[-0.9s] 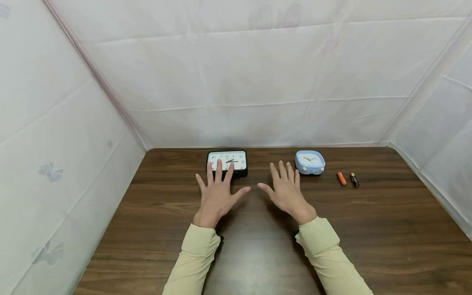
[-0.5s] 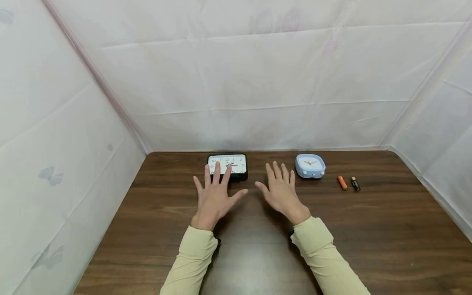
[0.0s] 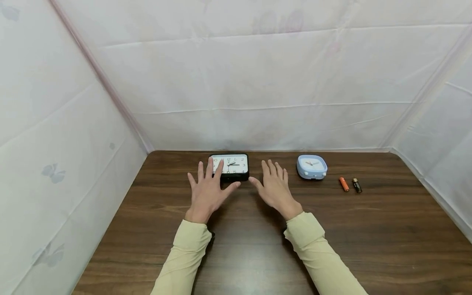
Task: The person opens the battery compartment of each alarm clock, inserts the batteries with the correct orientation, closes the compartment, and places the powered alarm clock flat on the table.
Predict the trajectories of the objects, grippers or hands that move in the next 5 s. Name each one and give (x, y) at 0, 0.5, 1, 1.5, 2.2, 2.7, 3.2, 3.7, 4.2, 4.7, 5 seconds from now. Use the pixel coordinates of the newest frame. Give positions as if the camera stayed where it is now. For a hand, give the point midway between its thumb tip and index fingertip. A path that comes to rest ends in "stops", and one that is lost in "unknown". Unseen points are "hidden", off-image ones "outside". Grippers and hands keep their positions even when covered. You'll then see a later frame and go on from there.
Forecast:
black rectangular alarm clock: (229, 166) (229, 166) (229, 166) (229, 167) (228, 167) (230, 170) (232, 176) (236, 181) (241, 187) (246, 192) (249, 194)
right hand: (251, 169) (247, 165) (243, 162) (241, 161) (243, 162) (244, 168) (248, 170) (249, 175) (256, 181) (261, 185) (264, 187)

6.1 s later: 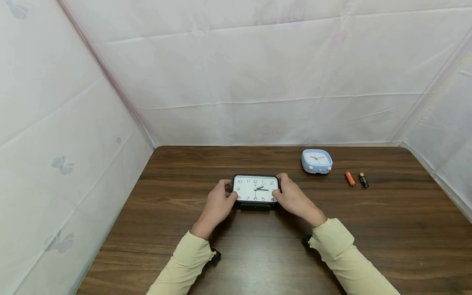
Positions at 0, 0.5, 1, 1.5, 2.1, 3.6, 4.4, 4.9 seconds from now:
black rectangular alarm clock: (257, 191) (258, 189) (258, 187) (256, 186) (257, 184) (261, 185) (267, 188) (271, 191)
left hand: (227, 187) (234, 187) (234, 182) (235, 179) (239, 176) (248, 185) (246, 190) (243, 193)
right hand: (272, 184) (275, 184) (271, 184) (259, 182) (257, 181) (259, 169) (279, 178) (290, 186)

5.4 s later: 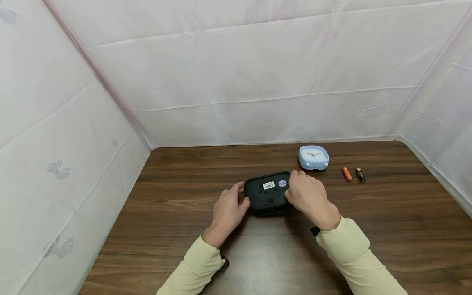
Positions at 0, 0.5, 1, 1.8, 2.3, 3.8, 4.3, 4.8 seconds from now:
right hand: (290, 188) (287, 193) (286, 195) (261, 200) stops

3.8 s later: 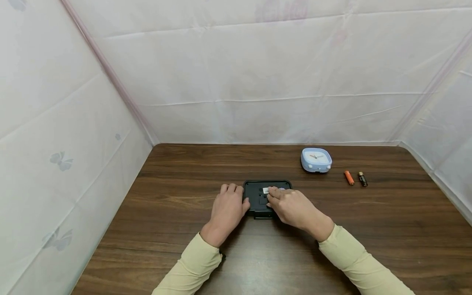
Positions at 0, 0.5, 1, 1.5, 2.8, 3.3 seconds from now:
black battery compartment cover: (265, 201) (266, 200) (265, 199) (266, 198) (286, 192) (297, 188)
right hand: (263, 202) (264, 203) (262, 202) (264, 205) (283, 192) (293, 191)

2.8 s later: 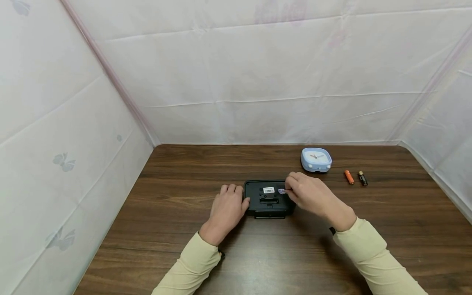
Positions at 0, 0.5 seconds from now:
black battery compartment cover: (286, 191) (297, 187)

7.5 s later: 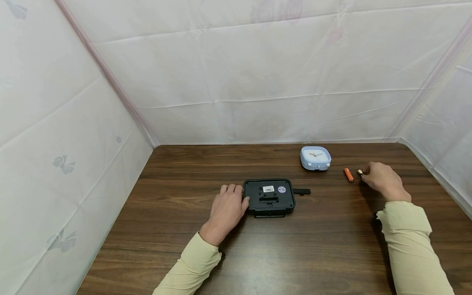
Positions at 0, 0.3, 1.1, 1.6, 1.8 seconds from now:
black and gold battery: (363, 175) (362, 175) (360, 171) (356, 167) (352, 165)
right hand: (363, 176) (361, 175) (358, 170) (353, 168) (348, 167)

